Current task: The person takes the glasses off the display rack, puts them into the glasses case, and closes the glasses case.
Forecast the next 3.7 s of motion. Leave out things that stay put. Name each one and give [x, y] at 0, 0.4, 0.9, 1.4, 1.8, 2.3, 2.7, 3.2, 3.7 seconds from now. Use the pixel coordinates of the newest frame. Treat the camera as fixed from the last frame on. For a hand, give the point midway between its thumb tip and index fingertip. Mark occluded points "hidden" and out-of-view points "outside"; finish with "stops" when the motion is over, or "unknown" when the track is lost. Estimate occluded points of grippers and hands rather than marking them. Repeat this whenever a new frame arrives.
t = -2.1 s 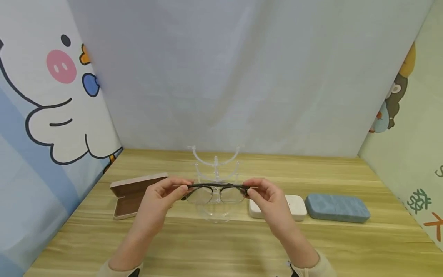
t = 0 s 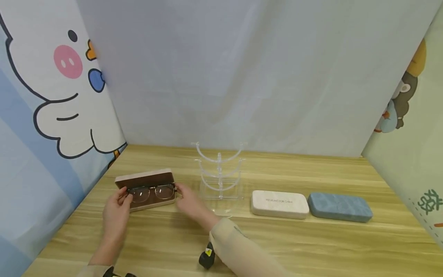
left hand: [130, 187] [130, 191] [131, 194] [124, 178] [125, 180] [121, 184] [122, 185] [123, 187] [132, 195]
right hand: [177, 188] [173, 190] [169, 192] [170, 176] [167, 173] [167, 176] [168, 178] [170, 181] [173, 189]

